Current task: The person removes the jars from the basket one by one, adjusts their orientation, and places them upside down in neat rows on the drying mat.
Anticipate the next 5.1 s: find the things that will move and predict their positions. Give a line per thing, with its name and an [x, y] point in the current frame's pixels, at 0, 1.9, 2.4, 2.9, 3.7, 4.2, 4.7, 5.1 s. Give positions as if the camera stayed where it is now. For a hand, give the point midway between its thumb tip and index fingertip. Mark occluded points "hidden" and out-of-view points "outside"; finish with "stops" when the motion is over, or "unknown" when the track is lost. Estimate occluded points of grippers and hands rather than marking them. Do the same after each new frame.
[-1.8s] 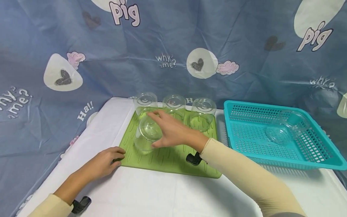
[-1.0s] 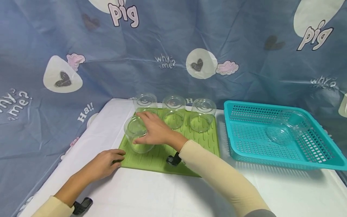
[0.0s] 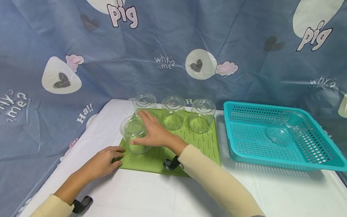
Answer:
clear plastic jar: [288, 129] hidden hidden [293, 120] [291, 109] [286, 108] [282, 106] [276, 106]

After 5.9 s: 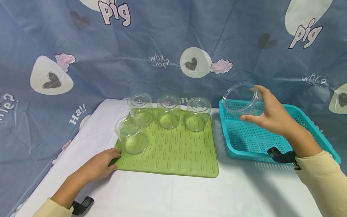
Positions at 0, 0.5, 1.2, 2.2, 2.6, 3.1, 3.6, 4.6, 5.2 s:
clear plastic jar: [243, 102] [226, 108] [193, 125] [193, 127] [194, 128] [194, 129] [192, 131] [186, 137] [188, 139]
left hand: [116, 162] [116, 162] [116, 163] [117, 162] [116, 163] [117, 163] [114, 157] [172, 136] [177, 137]
right hand: [244, 101] [226, 108] [193, 126] [193, 128] [193, 129] [192, 131] [191, 133] [184, 137] [180, 142]

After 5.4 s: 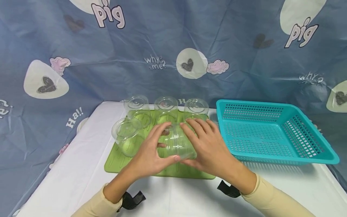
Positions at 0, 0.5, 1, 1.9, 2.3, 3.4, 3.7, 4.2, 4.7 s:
clear plastic jar: [184, 142] [184, 145] [189, 148] [215, 137] [204, 141] [198, 144] stops
left hand: [173, 139] [163, 140] [162, 151] [114, 164] [116, 168] stops
right hand: [177, 145] [196, 143] [202, 146] [217, 136] [203, 140] [192, 139] [191, 139] [191, 138] [190, 136]

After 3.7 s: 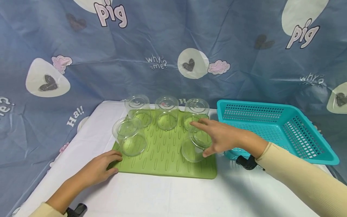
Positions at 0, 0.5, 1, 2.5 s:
right hand: [192, 138] [192, 138] [190, 135] [226, 141]

